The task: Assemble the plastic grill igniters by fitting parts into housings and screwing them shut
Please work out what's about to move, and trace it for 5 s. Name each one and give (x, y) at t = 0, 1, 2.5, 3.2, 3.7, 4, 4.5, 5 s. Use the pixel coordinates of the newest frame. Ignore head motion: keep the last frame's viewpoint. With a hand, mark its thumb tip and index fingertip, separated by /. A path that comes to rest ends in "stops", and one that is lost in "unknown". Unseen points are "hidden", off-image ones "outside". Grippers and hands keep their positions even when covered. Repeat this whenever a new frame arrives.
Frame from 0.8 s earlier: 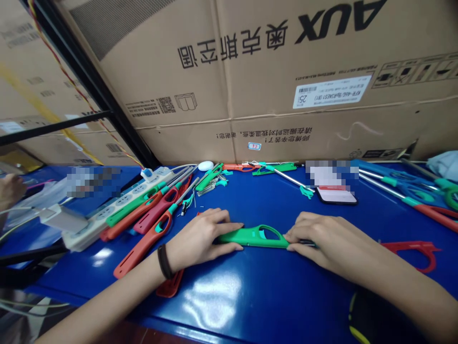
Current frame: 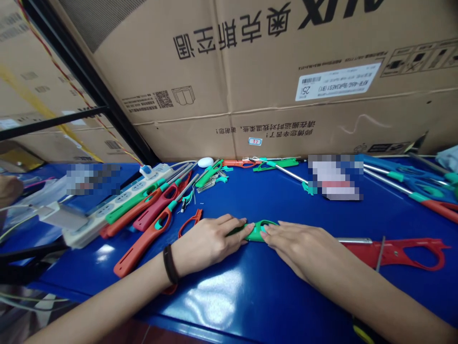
green igniter with metal tube: (259, 232) (262, 228) (268, 228) (263, 227) (266, 230) (269, 235) (270, 217) (274, 213)
left hand: (247, 242)/(254, 229) (254, 240)/(259, 225) (262, 238)/(265, 227) (262, 236)/(264, 226) (261, 237)/(264, 229) (261, 242)/(263, 236) (253, 228)/(259, 213) (253, 227)/(259, 212)
right hand: (273, 240)/(259, 240) (275, 237)/(265, 228) (282, 234)/(273, 224) (276, 230)/(271, 227) (275, 234)/(268, 227) (274, 241)/(267, 235) (288, 227)/(280, 216) (298, 218)/(289, 202)

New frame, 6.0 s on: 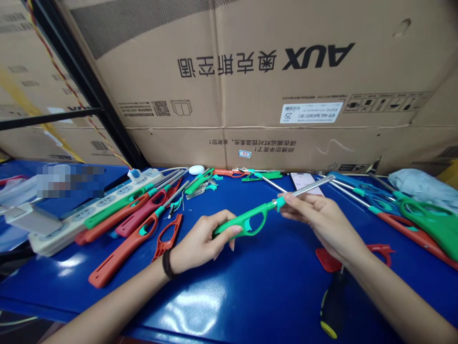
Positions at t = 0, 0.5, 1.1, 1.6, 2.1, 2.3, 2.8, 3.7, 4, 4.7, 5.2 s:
green igniter with metal tube: (252, 219) (252, 221) (251, 223) (259, 223) (248, 220) (230, 229) (228, 231) (228, 231) (228, 231) (221, 234) (219, 234)
black and yellow screwdriver: (333, 306) (333, 306) (333, 306) (333, 306) (333, 306) (333, 306) (333, 306) (246, 205) (199, 181) (170, 192) (171, 195)
small teal collar: (281, 203) (270, 209) (269, 208) (275, 208) (267, 209) (250, 224) (248, 225) (248, 225) (248, 225) hidden hidden
left hand: (242, 228)/(238, 233) (242, 229)/(236, 238) (234, 209)/(241, 237) (243, 239)/(243, 222) (187, 210)/(186, 205) (190, 211)/(189, 208) (195, 202)/(191, 204) (189, 226)/(191, 231) (188, 230)/(191, 233) (194, 249)/(198, 232) (194, 249)/(199, 232)
right hand: (284, 197)/(277, 199) (276, 206)/(265, 201) (271, 206)/(263, 203) (276, 201)/(275, 202) (305, 183)/(307, 184) (286, 224)/(289, 225) (311, 227)/(308, 228) (250, 218)/(248, 204) (200, 199)/(207, 177) (168, 203)/(178, 189) (168, 204)/(178, 189)

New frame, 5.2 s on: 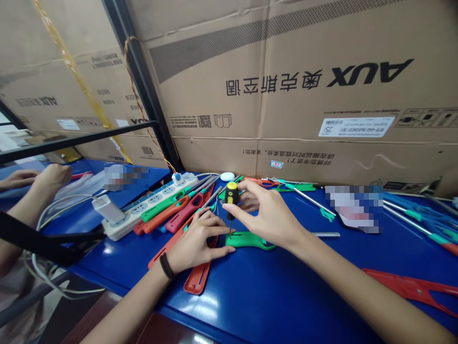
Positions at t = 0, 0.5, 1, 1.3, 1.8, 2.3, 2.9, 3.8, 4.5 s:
green igniter with metal tube: (256, 241) (256, 241) (256, 240) (256, 241) (256, 240) (256, 241) (256, 241) (256, 241) (246, 237)
left hand: (235, 251)/(237, 236) (234, 251)/(236, 235) (235, 251)/(236, 235) (235, 251)/(237, 234) (234, 251)/(237, 234) (235, 252)/(236, 235) (235, 251)/(237, 234) (235, 252)/(237, 234) (233, 219)/(232, 229)
right hand: (226, 207)/(231, 194) (223, 209)/(229, 197) (223, 209)/(230, 197) (224, 207)/(231, 195) (224, 207)/(231, 196) (225, 208)/(232, 195) (224, 208)/(230, 197) (225, 208)/(232, 198) (217, 205)/(220, 183)

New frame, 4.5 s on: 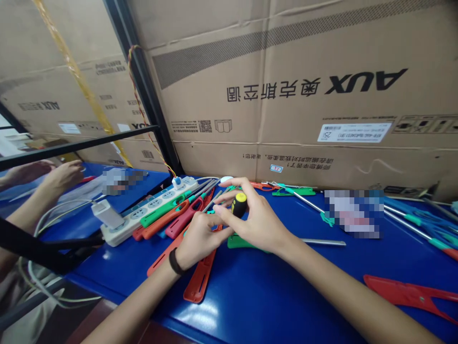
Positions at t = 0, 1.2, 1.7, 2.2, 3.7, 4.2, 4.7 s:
green igniter with metal tube: (247, 243) hidden hidden (244, 248) (240, 249) (245, 248) (264, 250)
black and yellow screwdriver: (239, 206) (239, 217) (239, 217) (232, 218) (239, 219) (237, 220) (241, 218)
right hand: (218, 210)/(221, 189) (235, 225)/(211, 194) (236, 223)/(213, 197) (227, 221)/(208, 201) (233, 221)/(220, 205) (233, 225)/(221, 214) (238, 223)/(232, 220)

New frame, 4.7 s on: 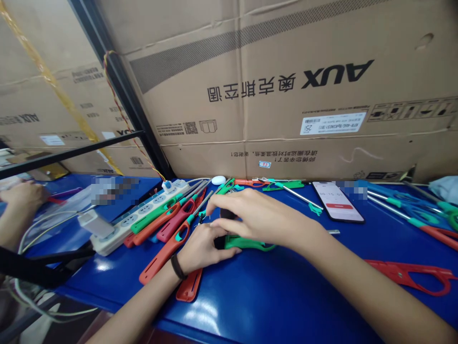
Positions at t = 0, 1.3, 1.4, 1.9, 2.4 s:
green igniter with metal tube: (254, 245) (258, 244) (259, 242) (232, 243) (237, 245)
black and yellow screwdriver: (225, 216) (219, 237) (222, 232) (219, 219) (214, 221)
left hand: (238, 250)/(238, 237) (238, 249)/(237, 231) (238, 248)/(238, 231) (237, 247)/(233, 236) (237, 247)/(235, 228)
right hand: (222, 221)/(217, 218) (219, 225)/(207, 205) (219, 221)/(206, 206) (229, 218)/(222, 219) (202, 216)/(215, 213)

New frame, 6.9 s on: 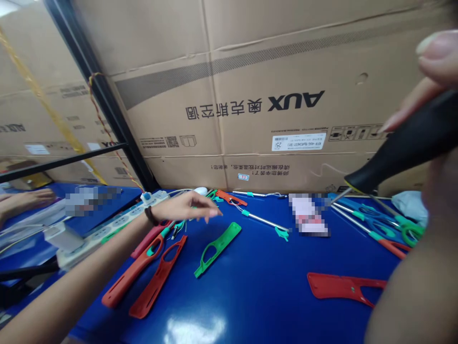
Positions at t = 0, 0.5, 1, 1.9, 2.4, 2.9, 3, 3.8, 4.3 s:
black and yellow screwdriver: hidden hidden hidden (300, 240) (301, 246) (303, 247) (303, 247) (308, 247) (315, 244)
green housing half: (218, 248) (218, 248) (218, 248) (253, 272) (260, 275) (252, 263) stops
green housing half: hidden (204, 200) (193, 199) (245, 239) stops
left hand: (216, 217)/(218, 218) (201, 211)/(197, 208) (184, 206)/(181, 215) (261, 296)/(274, 255) (266, 315)/(283, 287) (249, 279)/(260, 253) (248, 279)/(258, 253) (215, 222)/(218, 218) (251, 219)/(250, 217)

